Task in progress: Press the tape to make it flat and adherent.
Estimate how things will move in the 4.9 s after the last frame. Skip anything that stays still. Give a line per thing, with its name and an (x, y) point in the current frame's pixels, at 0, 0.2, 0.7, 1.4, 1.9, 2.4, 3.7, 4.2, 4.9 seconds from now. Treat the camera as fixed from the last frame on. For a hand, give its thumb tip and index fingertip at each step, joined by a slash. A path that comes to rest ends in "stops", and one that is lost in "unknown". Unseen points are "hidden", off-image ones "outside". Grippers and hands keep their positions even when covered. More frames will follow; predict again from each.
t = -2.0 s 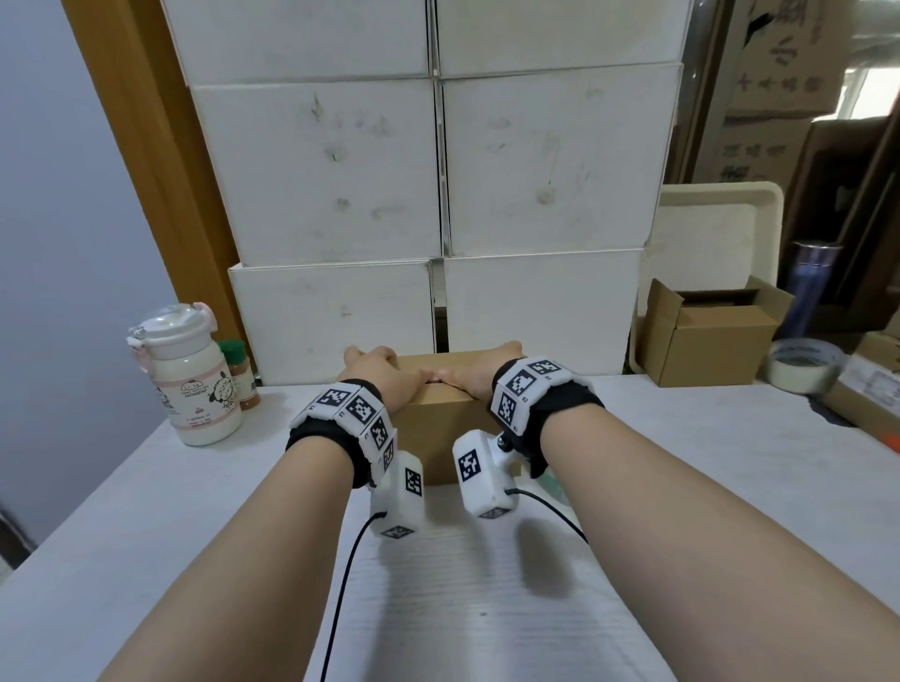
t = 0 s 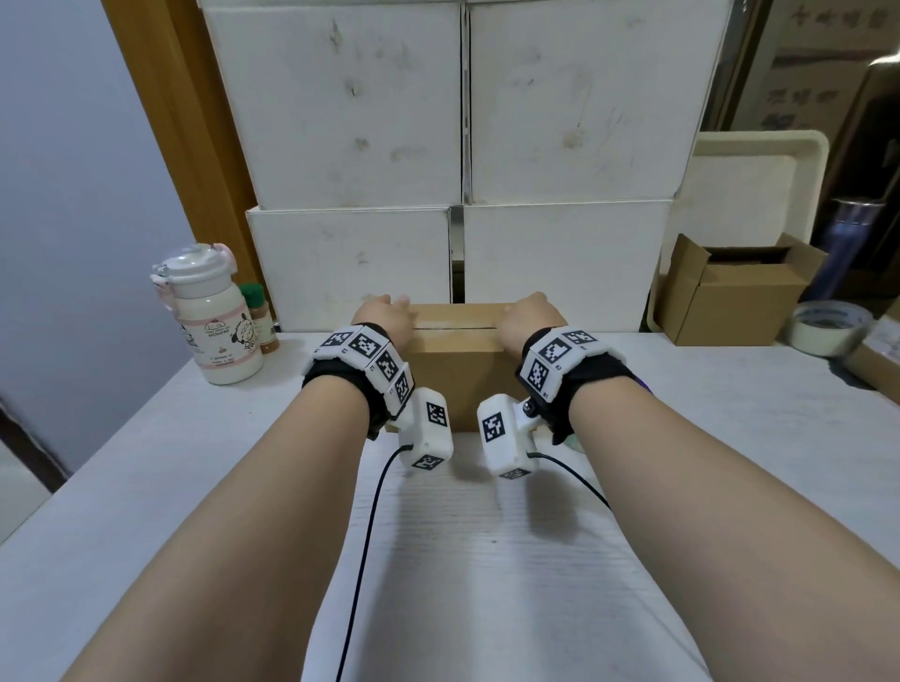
left hand: (405, 302)/(384, 298) (447, 319)/(390, 295) (398, 319)/(380, 309) (455, 324)/(408, 333) (428, 320)/(412, 332) (376, 325)/(361, 313) (439, 317)/(396, 344) (392, 316)/(378, 343) (358, 268)/(354, 320)
right hand: (509, 312)/(529, 312) (445, 310)/(519, 313) (489, 323)/(516, 329) (486, 328)/(514, 330) (513, 322)/(509, 335) (526, 291)/(537, 331) (491, 319)/(532, 332) (525, 319)/(543, 345) (543, 276)/(534, 326)

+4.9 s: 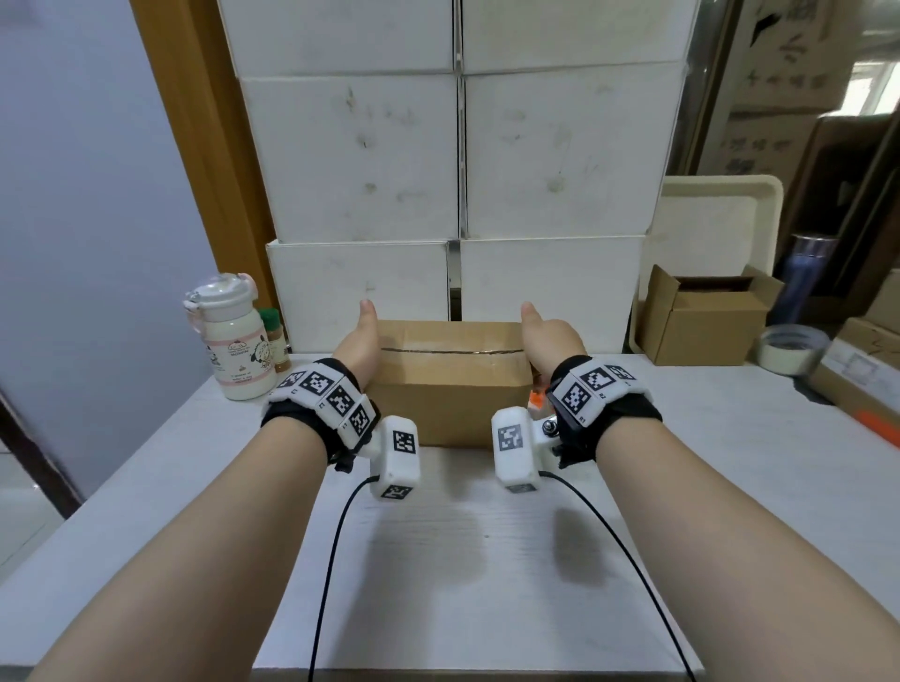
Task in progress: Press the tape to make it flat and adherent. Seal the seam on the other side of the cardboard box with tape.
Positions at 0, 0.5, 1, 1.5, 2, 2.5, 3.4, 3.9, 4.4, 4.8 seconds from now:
closed brown cardboard box: (451, 382) (474, 380) (468, 362) (473, 396) (483, 400) (478, 393) (462, 393) stops
blue and orange tape dispenser: (537, 401) (537, 401) (537, 401) (537, 401) (537, 401) (578, 400) (565, 298) (453, 302) (451, 307) (444, 310)
left hand: (368, 296)/(362, 341) (392, 288)/(396, 339) (336, 276)/(362, 323) (405, 314)/(404, 343) (484, 333)/(477, 320) (481, 344)/(471, 344) (446, 314)/(443, 305) (376, 309)/(406, 310) (398, 312)/(410, 314) (394, 322)/(391, 321)
right hand: (529, 303)/(522, 347) (529, 289)/(548, 326) (528, 314)/(524, 335) (511, 338)/(520, 361) (551, 335)/(550, 355) (599, 390)/(614, 370) (589, 311)/(579, 312) (475, 305)/(455, 275) (472, 308)/(453, 282) (467, 311)/(443, 288)

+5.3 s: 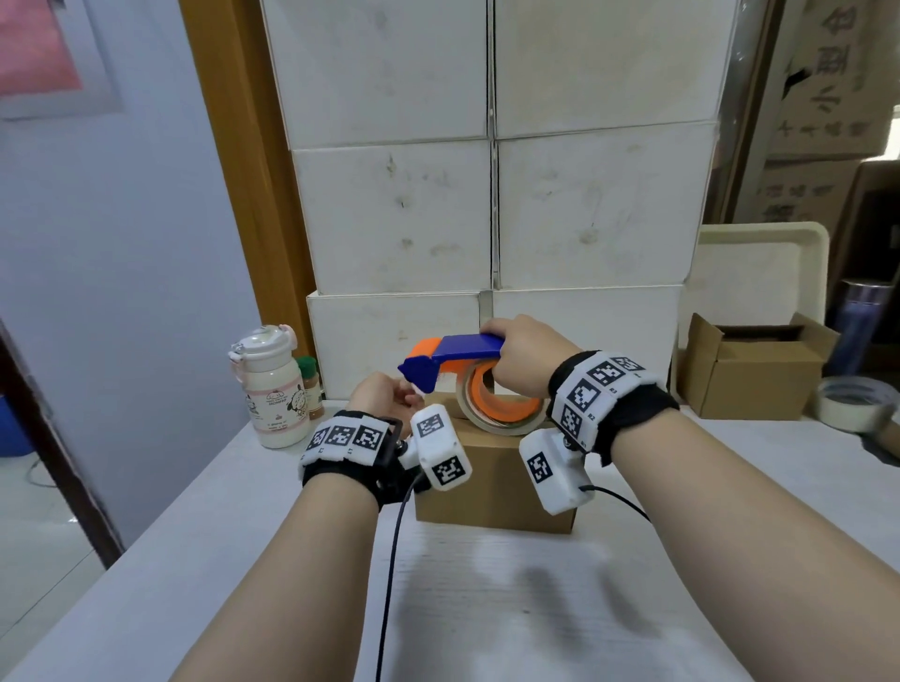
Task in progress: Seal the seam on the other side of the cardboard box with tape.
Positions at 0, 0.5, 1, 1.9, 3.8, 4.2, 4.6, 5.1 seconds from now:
blue and orange tape dispenser: (481, 375) (479, 379) (507, 386) (512, 392) (514, 394) (550, 386) (577, 389) (577, 396)
left hand: (405, 398)/(397, 385) (395, 417)/(409, 414) (403, 405)/(412, 398) (426, 435)/(424, 445) unknown
right hand: (500, 363)/(473, 339) (497, 362)/(471, 352) (526, 361)/(489, 354) (535, 365)/(501, 364) (527, 367)/(491, 357) (574, 351)/(530, 356) (607, 357)/(554, 354) (599, 358)/(549, 361)

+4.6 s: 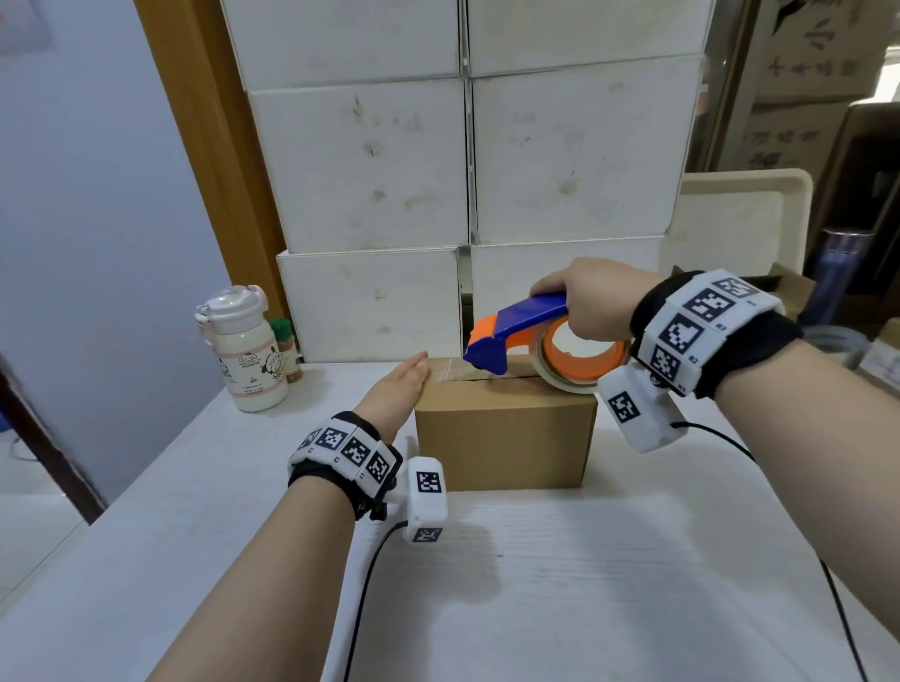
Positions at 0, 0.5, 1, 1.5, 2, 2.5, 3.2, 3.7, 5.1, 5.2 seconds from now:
closed brown cardboard box: (503, 425) (503, 425) (509, 425) (495, 426) (492, 427) (487, 429) (487, 425) (488, 425) (448, 429) (443, 431)
blue and orange tape dispenser: (550, 339) (550, 346) (550, 347) (531, 347) (532, 347) (542, 346) (554, 349) (565, 352) (524, 356) (515, 357)
left hand: (425, 361)/(427, 350) (433, 357)/(446, 352) (445, 351)/(443, 353) (437, 362)/(439, 339) (439, 365)/(442, 362) (442, 359)/(440, 347) (445, 356)/(438, 344) (448, 358)/(441, 344) (433, 362)/(432, 346) (427, 361)/(426, 346)
right hand: (581, 307)/(529, 307) (573, 308)/(524, 314) (566, 315)/(524, 313) (550, 315)/(515, 318) (555, 311)/(517, 316) (571, 309)/(523, 311) (587, 312)/(537, 310) (591, 318)/(543, 318) (540, 332)/(515, 325) (527, 335)/(508, 325)

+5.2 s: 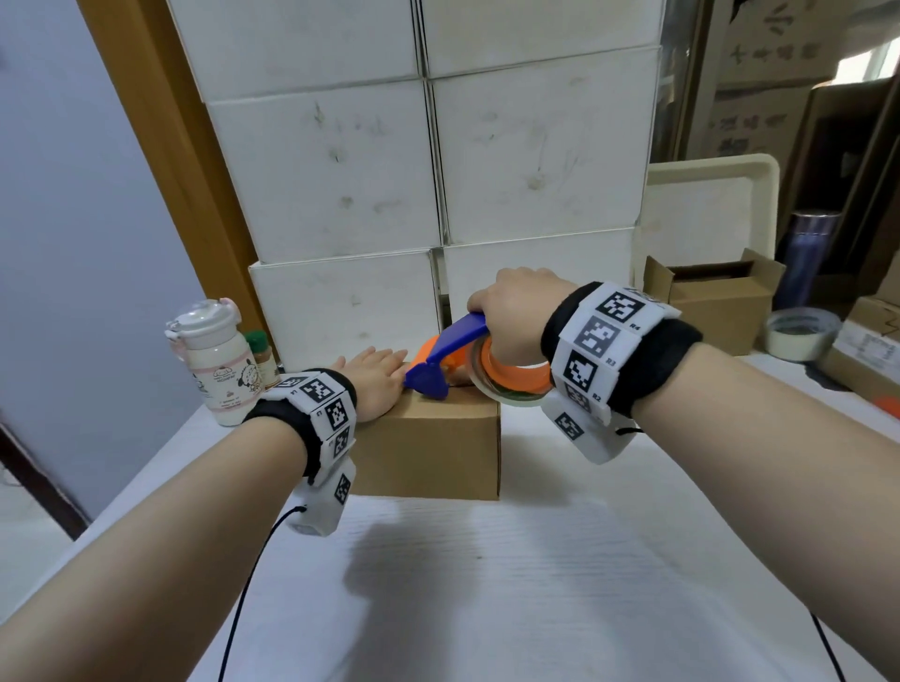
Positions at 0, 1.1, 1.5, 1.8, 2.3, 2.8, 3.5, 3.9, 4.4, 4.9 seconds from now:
closed brown cardboard box: (419, 435) (419, 431) (419, 431) (424, 431) (425, 432) (420, 432) (400, 431) stops
blue and orange tape dispenser: (484, 357) (531, 354) (528, 360) (525, 360) (526, 361) (528, 363) (556, 381) (563, 370) (557, 335) (562, 382)
left hand: (401, 366)/(401, 350) (406, 365)/(398, 348) (407, 365)/(399, 349) (413, 367)/(427, 334) (434, 367)/(436, 359) (431, 370)/(434, 356) (432, 364)/(410, 350) (438, 370)/(410, 350) (433, 361)/(413, 349) (446, 374)/(411, 347)
right hand: (493, 334)/(477, 325) (542, 324)/(491, 324) (535, 331)/(495, 332) (534, 332)/(495, 334) (533, 339)/(495, 332) (539, 339)/(495, 330) (576, 354)/(515, 332) (589, 341)/(521, 316) (585, 299)/(515, 273) (589, 352)/(521, 326)

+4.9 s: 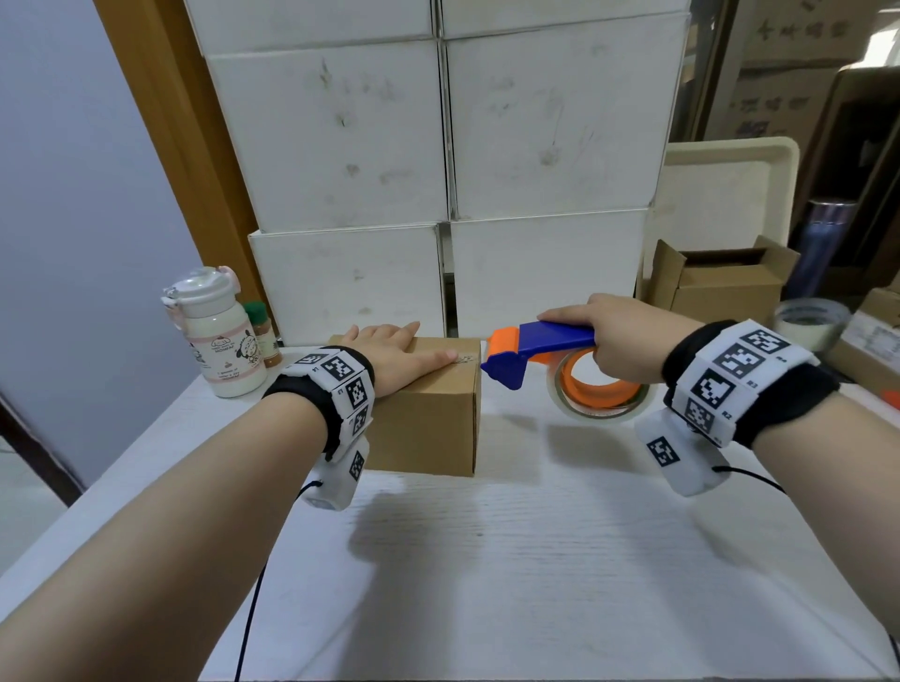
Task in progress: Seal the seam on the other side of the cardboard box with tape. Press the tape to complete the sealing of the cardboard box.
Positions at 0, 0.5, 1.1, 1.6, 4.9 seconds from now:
closed brown cardboard box: (404, 406) (391, 404) (370, 396) (372, 395) (394, 395)
blue and orange tape dispenser: (570, 363) (548, 366) (533, 365) (542, 366) (574, 396)
left hand: (451, 351)/(415, 324) (441, 349)/(410, 309) (460, 334)/(431, 327) (468, 340)/(422, 326) (445, 275)/(431, 294)
right hand: (599, 333)/(530, 305) (574, 338)/(512, 311) (564, 348)/(510, 307) (559, 339)/(503, 307) (611, 399)/(613, 402)

